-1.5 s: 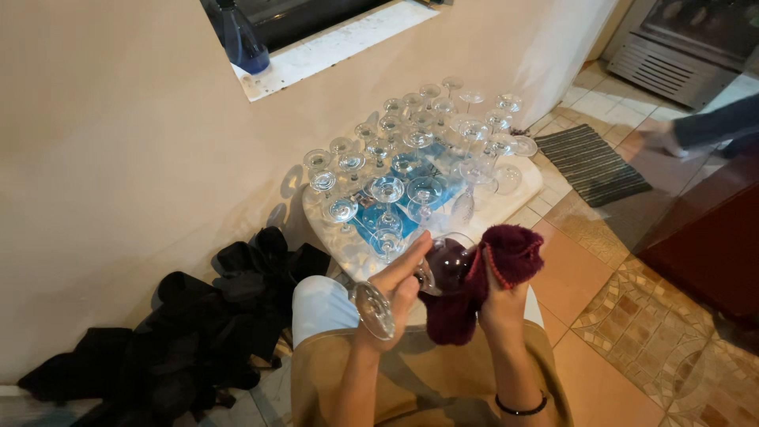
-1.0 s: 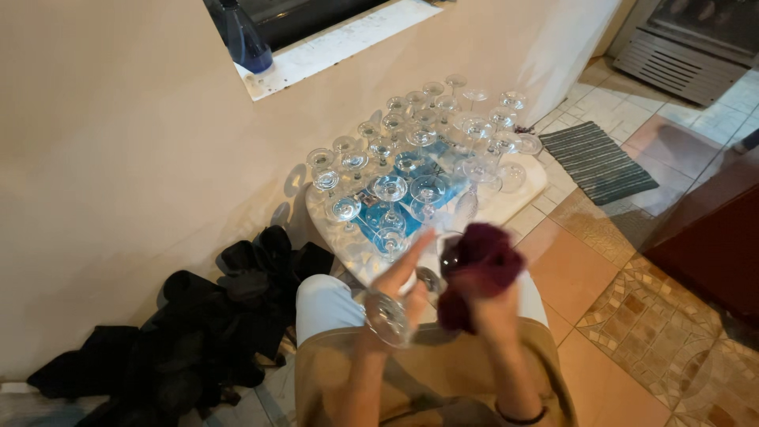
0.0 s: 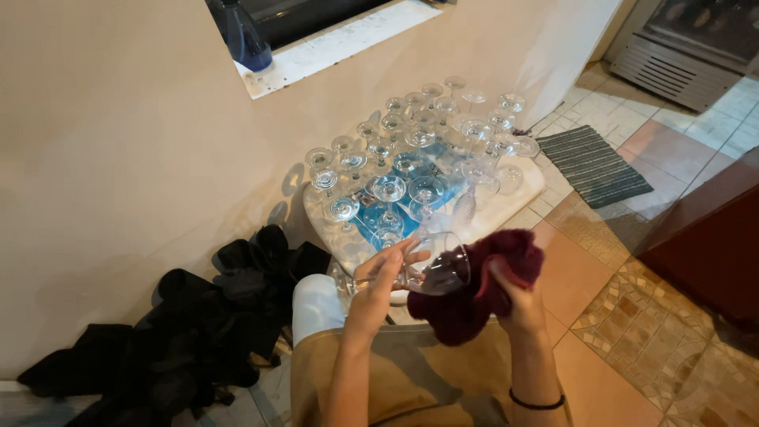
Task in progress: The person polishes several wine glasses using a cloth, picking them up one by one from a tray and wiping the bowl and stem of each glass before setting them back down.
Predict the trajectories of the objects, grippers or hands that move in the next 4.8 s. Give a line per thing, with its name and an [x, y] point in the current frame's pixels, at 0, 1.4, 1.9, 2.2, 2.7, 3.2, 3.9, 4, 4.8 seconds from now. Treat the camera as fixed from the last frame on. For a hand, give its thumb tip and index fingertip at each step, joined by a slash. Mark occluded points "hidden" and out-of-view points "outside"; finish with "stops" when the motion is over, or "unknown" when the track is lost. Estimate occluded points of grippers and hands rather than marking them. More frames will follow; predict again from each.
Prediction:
clear wine glass: [409, 270] [419, 280] [413, 276] [415, 275] [403, 265] [401, 259] [393, 285] [390, 287] [416, 273]
burgundy cloth: [484, 282] [461, 294] [459, 286] [443, 306] [446, 339] [477, 281] [439, 304] [443, 304] [436, 305]
left hand: [398, 251]/[416, 238] [407, 256]/[422, 276] [401, 252]/[405, 253] [395, 254]/[400, 252] [382, 256]/[390, 250] [406, 257]/[395, 235] [364, 261]/[371, 254] [352, 261]/[354, 250] [380, 257]/[399, 250]
right hand: [484, 265]/[493, 251] [456, 266]/[456, 267] [462, 267]/[461, 269] [444, 270]/[442, 261] [442, 289]/[442, 273] [453, 267]/[467, 248] [432, 278]/[433, 269] [427, 281]/[428, 271] [430, 284]/[430, 261]

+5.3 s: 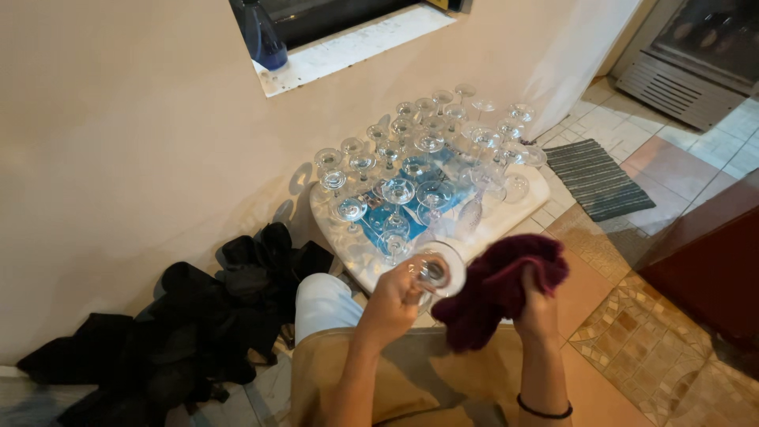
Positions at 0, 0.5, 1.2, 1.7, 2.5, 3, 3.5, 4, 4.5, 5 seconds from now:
clear wine glass: [427, 279] [434, 303] [434, 303] [401, 273] [422, 293] [403, 293] [407, 295] [443, 275] [425, 284] [404, 286]
burgundy cloth: [498, 285] [468, 309] [469, 302] [484, 297] [455, 313] [446, 304] [432, 344] [459, 337] [457, 335] [503, 291]
left hand: [433, 280]/[443, 269] [441, 304]/[444, 302] [440, 305]/[445, 296] [373, 252]/[379, 247] [374, 265]/[388, 261] [353, 247]/[354, 282] [349, 260]/[350, 287] [382, 278]/[384, 225] [398, 263]/[386, 238] [401, 266]/[382, 241]
right hand: [522, 261]/[520, 269] [446, 302]/[464, 287] [455, 292]/[468, 262] [470, 282]/[486, 256] [446, 300]/[449, 287] [429, 289]/[434, 285] [422, 298]/[422, 276] [447, 300]/[447, 275] [438, 312]/[444, 285] [511, 271]/[500, 254]

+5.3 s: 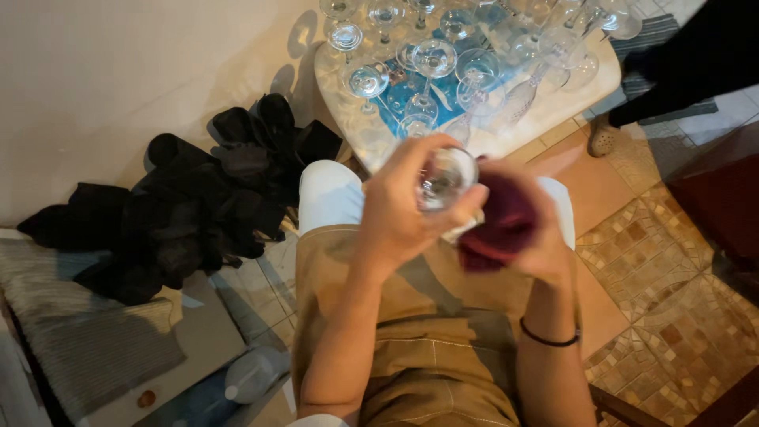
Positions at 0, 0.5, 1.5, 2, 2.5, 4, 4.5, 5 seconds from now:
clear wine glass: [453, 199] [448, 222] [467, 173] [443, 163] [449, 175] [447, 192] [452, 177] [445, 182]
burgundy cloth: [500, 219] [489, 222] [487, 242] [540, 196] [514, 212] [478, 244] [475, 229] [496, 210]
left hand: [476, 192]/[454, 151] [462, 180]/[440, 143] [415, 162]/[398, 117] [398, 159]/[374, 117] [399, 145]/[395, 145] [379, 163]/[382, 161] [403, 174]/[391, 162] [414, 176]/[397, 161]
right hand: [493, 227]/[505, 175] [468, 197]/[471, 182] [475, 190]/[477, 175] [511, 173]/[516, 160] [513, 202]/[528, 209] [480, 199]/[488, 175] [499, 177]/[504, 167] [510, 183]/[526, 183]

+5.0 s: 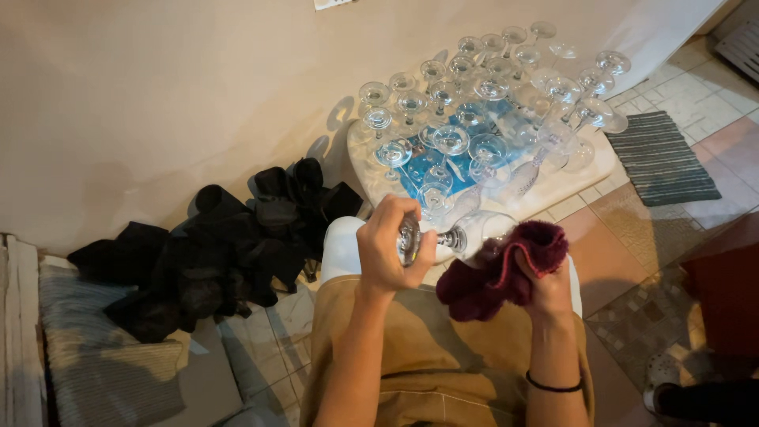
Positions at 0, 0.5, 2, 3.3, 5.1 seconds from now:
clear wine glass: [460, 238] [452, 234] [470, 251] [465, 244] [498, 86]
burgundy cloth: [504, 270] [520, 269] [534, 264] [488, 290] hidden
left hand: [435, 231]/[422, 219] [418, 225]/[408, 217] [443, 262]/[429, 244] [421, 232]/[416, 224] [484, 90]/[457, 72]
right hand: [516, 247]/[530, 248] [528, 240]/[545, 231] [547, 231]/[554, 228] [496, 249]/[493, 236] unknown

